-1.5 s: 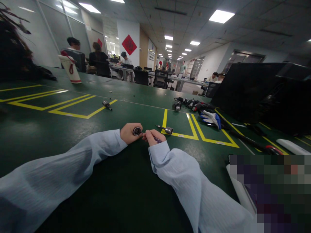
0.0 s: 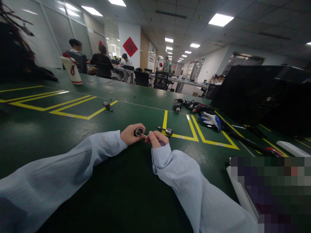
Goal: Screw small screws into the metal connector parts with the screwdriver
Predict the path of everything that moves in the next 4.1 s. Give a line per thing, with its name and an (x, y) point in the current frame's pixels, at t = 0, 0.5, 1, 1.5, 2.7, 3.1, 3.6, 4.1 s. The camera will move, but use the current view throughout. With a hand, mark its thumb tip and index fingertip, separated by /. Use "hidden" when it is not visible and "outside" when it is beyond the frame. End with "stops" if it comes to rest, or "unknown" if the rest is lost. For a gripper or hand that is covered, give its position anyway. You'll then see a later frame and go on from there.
left hand: (145, 137)/(144, 134) (139, 135)/(144, 133) (139, 135)/(144, 134) (145, 137)/(142, 135) (145, 135)/(142, 134) (145, 138)/(142, 136) stops
right hand: (149, 132)/(145, 141) (146, 134)/(142, 140) (147, 133)/(144, 140) (154, 129)/(149, 135) (152, 129)/(148, 134) (153, 129)/(149, 134) (151, 129)/(148, 135) (154, 127)/(150, 135)

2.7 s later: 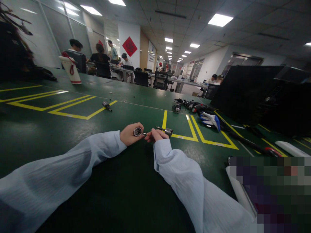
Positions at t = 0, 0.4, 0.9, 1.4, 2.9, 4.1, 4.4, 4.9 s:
purple-handled screwdriver: (152, 135) (152, 136) (152, 136) (153, 135) (157, 130) (179, 124) (176, 128) (176, 128)
metal connector with black tail: (107, 106) (107, 106) (107, 106) (107, 106) (107, 106) (108, 105) (107, 104) (112, 113)
left hand: (145, 135)/(142, 134) (145, 138)/(142, 136) (144, 138)/(142, 137) (145, 139)/(142, 137) (139, 125)/(140, 128) (114, 105)/(111, 102) (116, 108)/(113, 109) (107, 120)/(109, 120)
right hand: (151, 129)/(148, 134) (152, 129)/(149, 134) (151, 129)/(148, 135) (154, 128)/(149, 135) (159, 127)/(157, 131) (179, 125)/(177, 124) (177, 133)/(174, 128) (174, 135)/(173, 129)

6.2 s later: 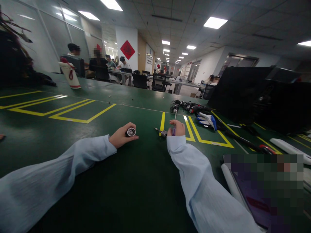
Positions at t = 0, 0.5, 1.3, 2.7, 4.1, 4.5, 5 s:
purple-handled screwdriver: (174, 126) (152, 136) (151, 136) (151, 136) (153, 139) (151, 137) (149, 136)
metal connector with black tail: (131, 132) (138, 129) (138, 133) (138, 133) (139, 134) (139, 134) (137, 131)
left hand: (138, 138)/(135, 131) (145, 134)/(141, 133) (146, 136)/(143, 136) (146, 137)/(142, 136) (145, 137)/(142, 137) (146, 137)/(143, 137) (146, 134)/(141, 134)
right hand: (169, 130)/(168, 124) (151, 130)/(148, 137) (151, 131)/(148, 136) (150, 133)/(149, 135) (147, 135)/(144, 140) (151, 133)/(148, 137) (149, 132)/(147, 136)

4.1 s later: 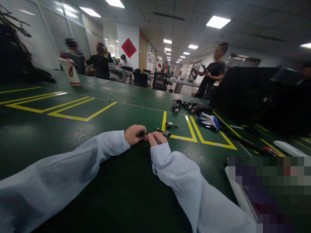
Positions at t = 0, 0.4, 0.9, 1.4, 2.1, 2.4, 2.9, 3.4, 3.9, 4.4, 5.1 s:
purple-handled screwdriver: (155, 139) (154, 137) (151, 136) (152, 136) (152, 136) (153, 135) (154, 134) (156, 135) (154, 130) (149, 138) (189, 126)
metal connector with black tail: (141, 134) (141, 134) (139, 130) (139, 130) (139, 129) (139, 129) (141, 128) (140, 127) (139, 130) (146, 138) hidden
left hand: (146, 136)/(144, 136) (148, 137)/(144, 137) (147, 134)/(142, 134) (147, 131)/(142, 132) (145, 133)/(142, 132) (146, 134)/(142, 132) (143, 130)/(144, 131) (140, 127)/(143, 130) (142, 125)/(143, 131) (143, 132)/(150, 130) (140, 124)/(141, 122)
right hand: (149, 135)/(146, 139) (153, 133)/(150, 137) (151, 131)/(149, 135) (149, 132)/(148, 135) (150, 131)/(148, 134) (152, 130)/(150, 134) (153, 130)/(152, 133) (158, 129)/(155, 134) (152, 130)/(152, 132) (141, 142)/(144, 140) (186, 129)/(187, 126)

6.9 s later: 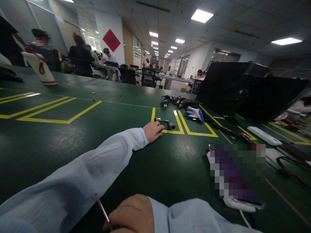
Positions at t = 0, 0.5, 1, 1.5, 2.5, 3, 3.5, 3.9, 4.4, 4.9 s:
purple-handled screwdriver: hidden (116, 220) (161, 161) (165, 156) (161, 163) (156, 162) (150, 167) (147, 171) (164, 166) (163, 162)
metal connector with black tail: hidden (148, 161) (144, 159) (138, 158) (133, 147) (134, 147) (133, 150) (132, 151) (133, 151) (134, 153)
left hand: (162, 134)/(164, 129) (147, 165)/(155, 158) (145, 167)/(145, 173) (136, 161)/(146, 154) (136, 153)/(138, 141) (136, 152)/(139, 141) (136, 153)/(139, 144) (136, 153)/(138, 146) (135, 153)/(138, 146) (134, 159)/(140, 148)

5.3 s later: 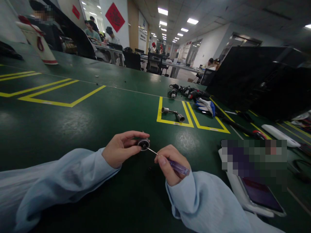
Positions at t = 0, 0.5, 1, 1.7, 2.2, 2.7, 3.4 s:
purple-handled screwdriver: (169, 162) (163, 166) (177, 168) (176, 163) (164, 162) (162, 165) (146, 125)
metal connector with black tail: (143, 144) (141, 145) (140, 145) (142, 142) (143, 142) (142, 145) (121, 107)
left hand: (144, 149)/(148, 137) (143, 148)/(145, 140) (143, 146)/(144, 139) (143, 146)/(146, 136) (146, 146)/(148, 136) (144, 145)/(147, 139) (128, 114)/(126, 102)
right hand: (160, 158)/(155, 165) (152, 162)/(148, 168) (165, 158)/(166, 179) (166, 154)/(163, 172) (154, 159)/(150, 161) (151, 162)/(147, 164) (146, 122)/(140, 125)

